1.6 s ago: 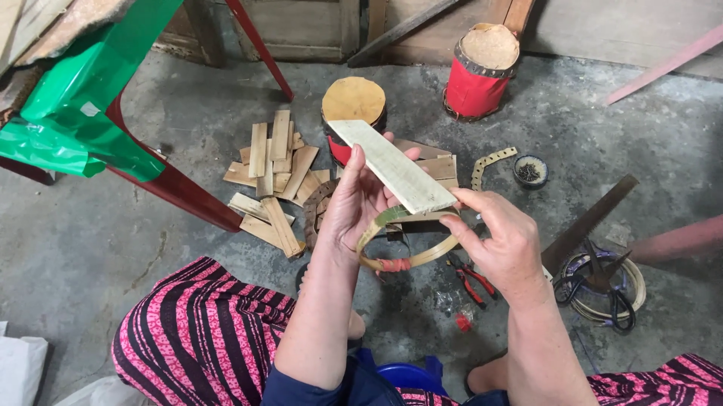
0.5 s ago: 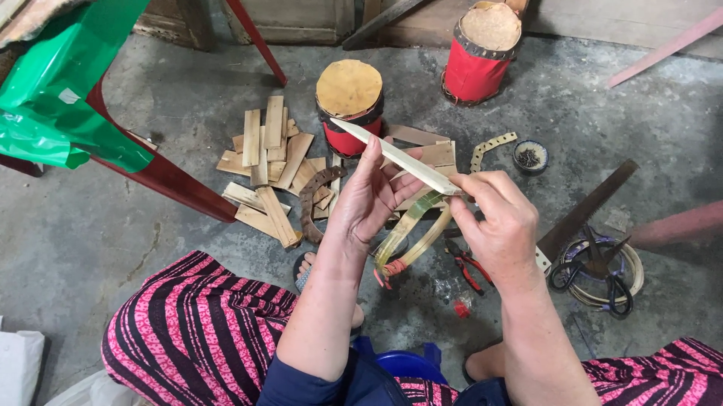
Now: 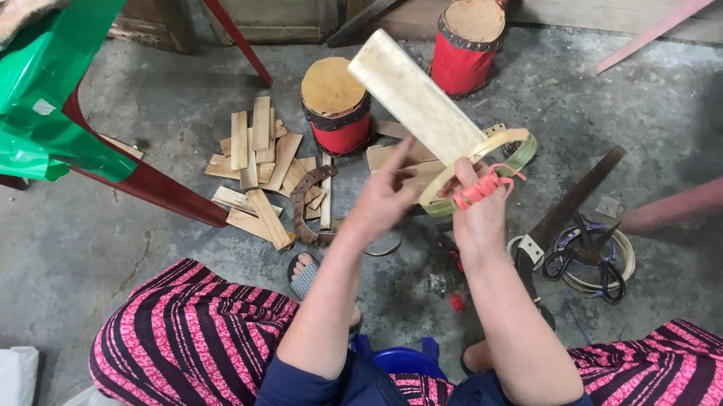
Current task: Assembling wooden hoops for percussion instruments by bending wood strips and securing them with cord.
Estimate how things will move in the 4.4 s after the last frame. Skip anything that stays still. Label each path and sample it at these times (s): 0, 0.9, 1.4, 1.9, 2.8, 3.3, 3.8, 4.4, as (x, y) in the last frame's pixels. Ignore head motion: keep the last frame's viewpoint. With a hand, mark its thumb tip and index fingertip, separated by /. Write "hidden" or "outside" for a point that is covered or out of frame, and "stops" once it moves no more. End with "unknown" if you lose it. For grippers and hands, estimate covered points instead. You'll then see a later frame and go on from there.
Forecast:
bamboo hoop with red cord and attached pale slat: (452, 138) (435, 155) (453, 133) (437, 126) (440, 140) (443, 141) (445, 135) (455, 141)
narrow tan wooden slat: (268, 218) (268, 218) (264, 210) (270, 209) (283, 205) (255, 227) (231, 250) (231, 250)
left hand: (417, 192)/(413, 134) (425, 196)/(417, 153) (277, 230)/(258, 225) (290, 221)/(269, 221) (243, 216)/(239, 211) (250, 264)/(250, 252) (278, 220)/(265, 206) (281, 186)/(267, 182)
right hand: (458, 156)/(461, 162) (425, 180)/(434, 188) (447, 166)/(449, 163) (432, 159)/(434, 156) (436, 171)/(437, 167) (439, 171)/(440, 166) (443, 170)/(443, 165) (450, 170)/(451, 167)

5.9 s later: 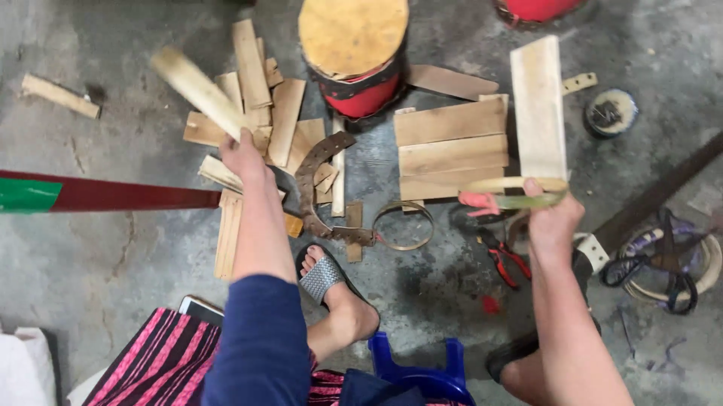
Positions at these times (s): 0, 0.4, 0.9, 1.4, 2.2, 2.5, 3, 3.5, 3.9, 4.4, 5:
bamboo hoop with red cord and attached pale slat: (538, 152) (554, 157) (517, 163) (501, 158) (497, 159) (499, 161) (498, 160) (498, 161) (496, 163) (486, 169) (500, 160)
light wooden slat: (201, 94) (379, 97) (446, 143) (459, 139) (459, 141) (460, 141) (459, 142) (460, 143) (459, 144) (451, 146) (462, 144)
left hand: (245, 128)/(233, 130) (414, 179)/(408, 167) (451, 196)/(447, 186) (466, 195)/(453, 187) (466, 191)/(455, 167) (465, 194)/(457, 165) (461, 200)/(452, 194) (459, 202)/(455, 197) (458, 204)/(453, 196) (451, 203)/(445, 198) (454, 166)/(461, 180)
right hand: (525, 185)/(538, 182) (538, 191)/(535, 198) (504, 195)/(502, 201) (492, 189)/(490, 198) (492, 193)/(492, 205) (495, 194)/(495, 204) (494, 195)/(495, 204) (494, 196)/(494, 203) (492, 198)/(492, 205) (576, 182)/(575, 181) (622, 137)/(621, 133)

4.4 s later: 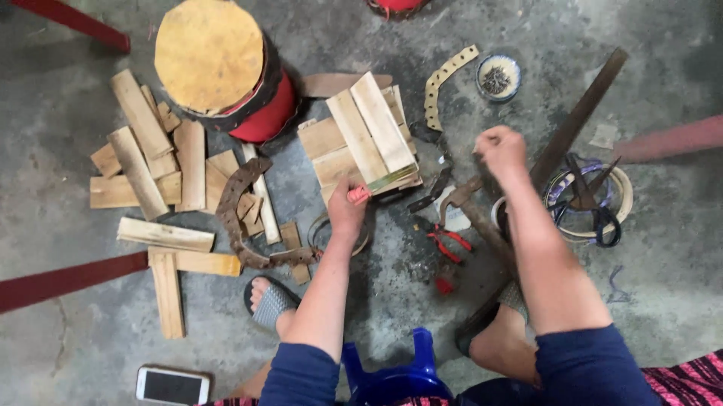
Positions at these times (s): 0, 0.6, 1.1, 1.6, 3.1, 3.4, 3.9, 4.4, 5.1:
left hand: (369, 195)/(361, 191) (350, 161)/(362, 172) (372, 171)/(367, 177) (371, 172)/(366, 176) (370, 179)/(366, 184) stops
right hand: (480, 141)/(480, 139) (515, 84)/(514, 81) (512, 67)/(513, 72) (513, 73)/(509, 77) (505, 84)/(506, 82) (508, 85)/(505, 81) (495, 81)/(498, 76) (507, 68)/(508, 66) (500, 68)/(500, 65)

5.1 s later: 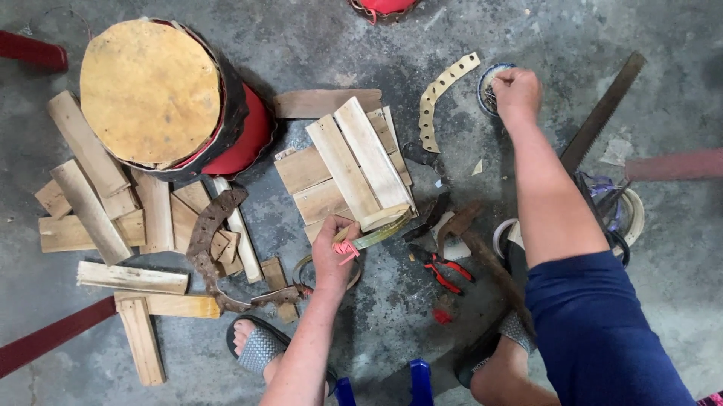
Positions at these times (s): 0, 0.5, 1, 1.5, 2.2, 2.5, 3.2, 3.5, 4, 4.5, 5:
small metal nail: hidden (495, 85) (504, 112) (399, 227) (374, 216) (375, 216) (374, 215) (374, 218) (376, 213) (375, 214) (369, 219)
left hand: (356, 227)/(352, 230) (356, 226)/(354, 228) (356, 227)/(350, 227) (361, 222)/(351, 225) (359, 228)/(356, 219) (357, 229)/(355, 221) (358, 229)/(355, 220) (363, 230)/(351, 227) (357, 237)/(359, 251) (363, 236)/(345, 235) (372, 230)/(369, 235)
right hand: (498, 84)/(498, 81) (500, 75)/(502, 71) (513, 127)/(517, 116) (412, 233)/(409, 226) (380, 222)/(379, 227) (381, 219)/(380, 224) (379, 217)/(375, 225) (376, 220)/(376, 220) stops

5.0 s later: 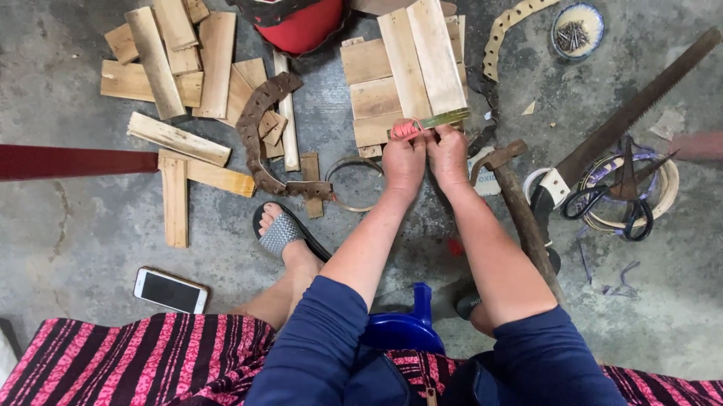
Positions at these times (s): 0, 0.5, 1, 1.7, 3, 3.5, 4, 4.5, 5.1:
right hand: (424, 131)/(427, 134) (446, 139)/(442, 133) (445, 130)/(447, 131) (449, 127)/(450, 130) (432, 131)/(430, 131) (424, 126)/(426, 129) (442, 132)/(442, 130) (491, 195)/(514, 169) (505, 193)/(520, 168)

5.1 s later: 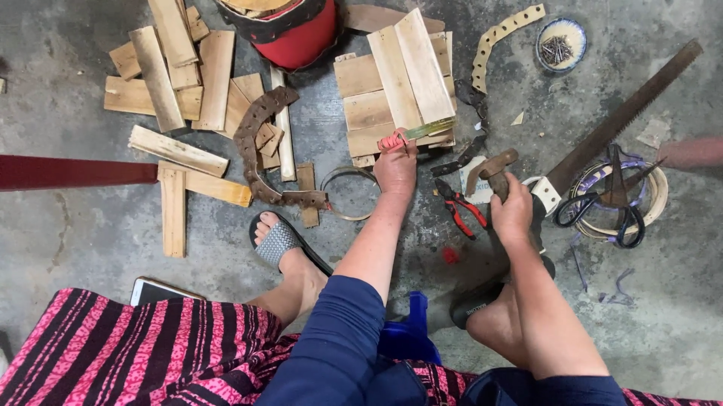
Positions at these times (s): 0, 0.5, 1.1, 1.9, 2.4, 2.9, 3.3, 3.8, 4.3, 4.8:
claw hammer with wooden handle: (508, 210) (508, 195) (453, 183) (467, 190) (482, 195) (467, 191) (453, 187) (466, 189) (468, 195) (446, 194)
small metal nail: (403, 140) (406, 138) (413, 134) (416, 131) (416, 132) (419, 137) (417, 135) (412, 136) (414, 136) (417, 128)
left hand: (415, 140)/(405, 144) (413, 140)/(407, 157) (415, 140)/(411, 157) (419, 138)/(415, 156) (419, 139)/(411, 159) (418, 142)/(413, 157) (415, 141)/(418, 153) (412, 141)/(412, 139) (411, 140)/(412, 142) (413, 137)/(420, 150)
right hand: (492, 199)/(506, 174) (478, 183)/(479, 167) (434, 173)/(436, 149) (448, 181)/(452, 152) (466, 187)/(469, 160) (451, 179)/(449, 161) (439, 173)/(437, 152) (450, 177)/(451, 156) (451, 189)/(453, 167) (431, 171)/(432, 147)

